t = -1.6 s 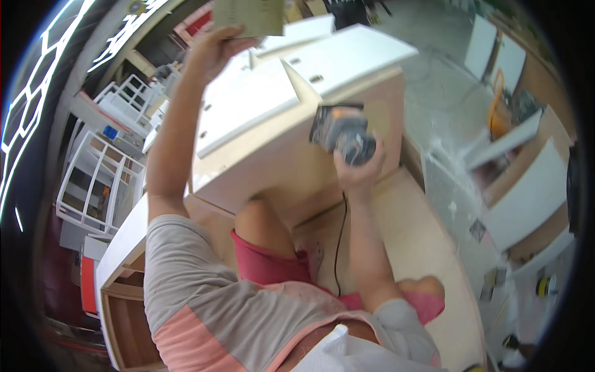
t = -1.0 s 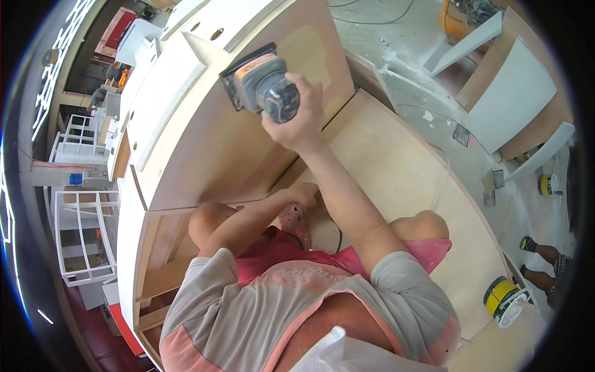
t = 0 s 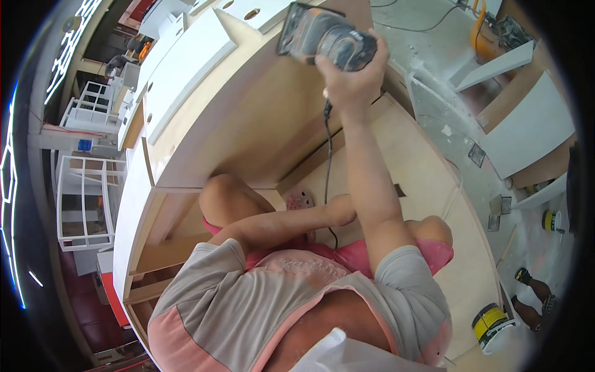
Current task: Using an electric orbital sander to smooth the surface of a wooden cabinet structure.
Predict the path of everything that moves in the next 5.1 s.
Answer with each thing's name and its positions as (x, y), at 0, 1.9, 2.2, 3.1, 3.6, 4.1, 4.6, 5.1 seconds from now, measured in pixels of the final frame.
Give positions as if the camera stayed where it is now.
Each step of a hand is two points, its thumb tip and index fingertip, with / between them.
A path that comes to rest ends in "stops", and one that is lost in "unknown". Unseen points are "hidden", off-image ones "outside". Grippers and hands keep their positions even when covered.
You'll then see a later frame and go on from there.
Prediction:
grey and orange electric sander: (325, 39) (291, 95) (341, 58) (341, 29) (257, 92) (375, 26) (373, 17) (359, 28)
right hand: (319, 57)/(363, 32) (295, 122)/(319, 94) (335, 83)/(368, 59) (339, 47)/(394, 30) (268, 131)/(272, 98) (380, 34)/(415, 35) (383, 25)/(419, 21) (364, 42)/(403, 27)

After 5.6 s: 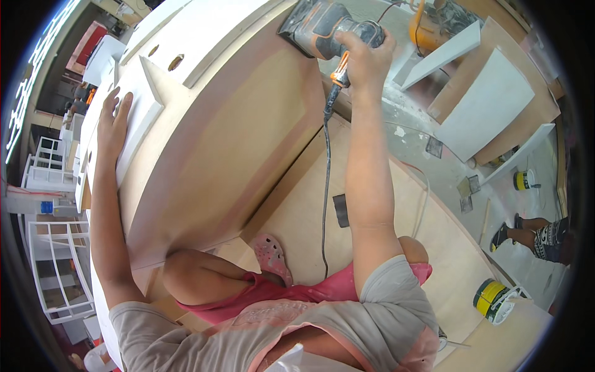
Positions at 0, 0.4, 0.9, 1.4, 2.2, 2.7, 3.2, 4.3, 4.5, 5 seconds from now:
grey and orange electric sander: (327, 28) (282, 70) (245, 112) (319, 28) (322, 26) (253, 99) (320, 39) (279, 83) (321, 38) (320, 29)
right hand: (340, 33)/(370, 29) (293, 93)/(326, 53) (258, 131)/(294, 90) (327, 36)/(365, 25) (331, 31)/(366, 21) (257, 124)/(302, 82) (324, 41)/(366, 33) (275, 107)/(321, 69) (328, 47)/(361, 35) (329, 39)/(365, 27)

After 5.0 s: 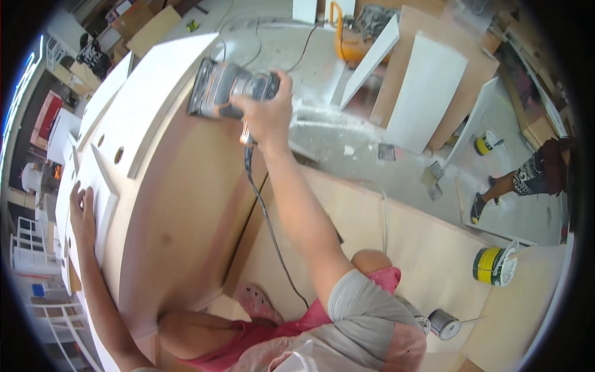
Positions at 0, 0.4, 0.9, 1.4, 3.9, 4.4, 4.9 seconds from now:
grey and orange electric sander: (230, 90) (227, 101) (207, 136) (209, 113) (232, 153) (216, 140) (173, 195)
right hand: (238, 97)/(271, 72) (232, 112)/(258, 77) (224, 154)/(234, 117) (225, 133)/(234, 94) (217, 138)/(224, 94) (223, 155)/(259, 119) (195, 246)/(243, 157)

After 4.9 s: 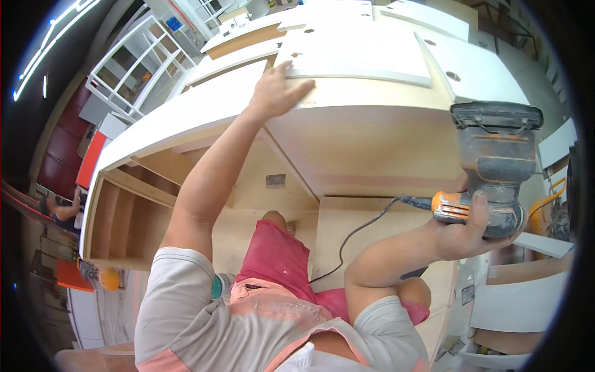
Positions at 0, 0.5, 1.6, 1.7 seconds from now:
grey and orange electric sander: (495, 166) (485, 156) (280, 261) (276, 261)
left hand: (311, 83)/(286, 64) (350, 102)/(320, 70) (368, 121)/(377, 81) (367, 119)/(375, 80)
right hand: (480, 197)/(522, 206) (482, 223)/(475, 166) (265, 264)/(273, 272) (262, 265)/(270, 272)

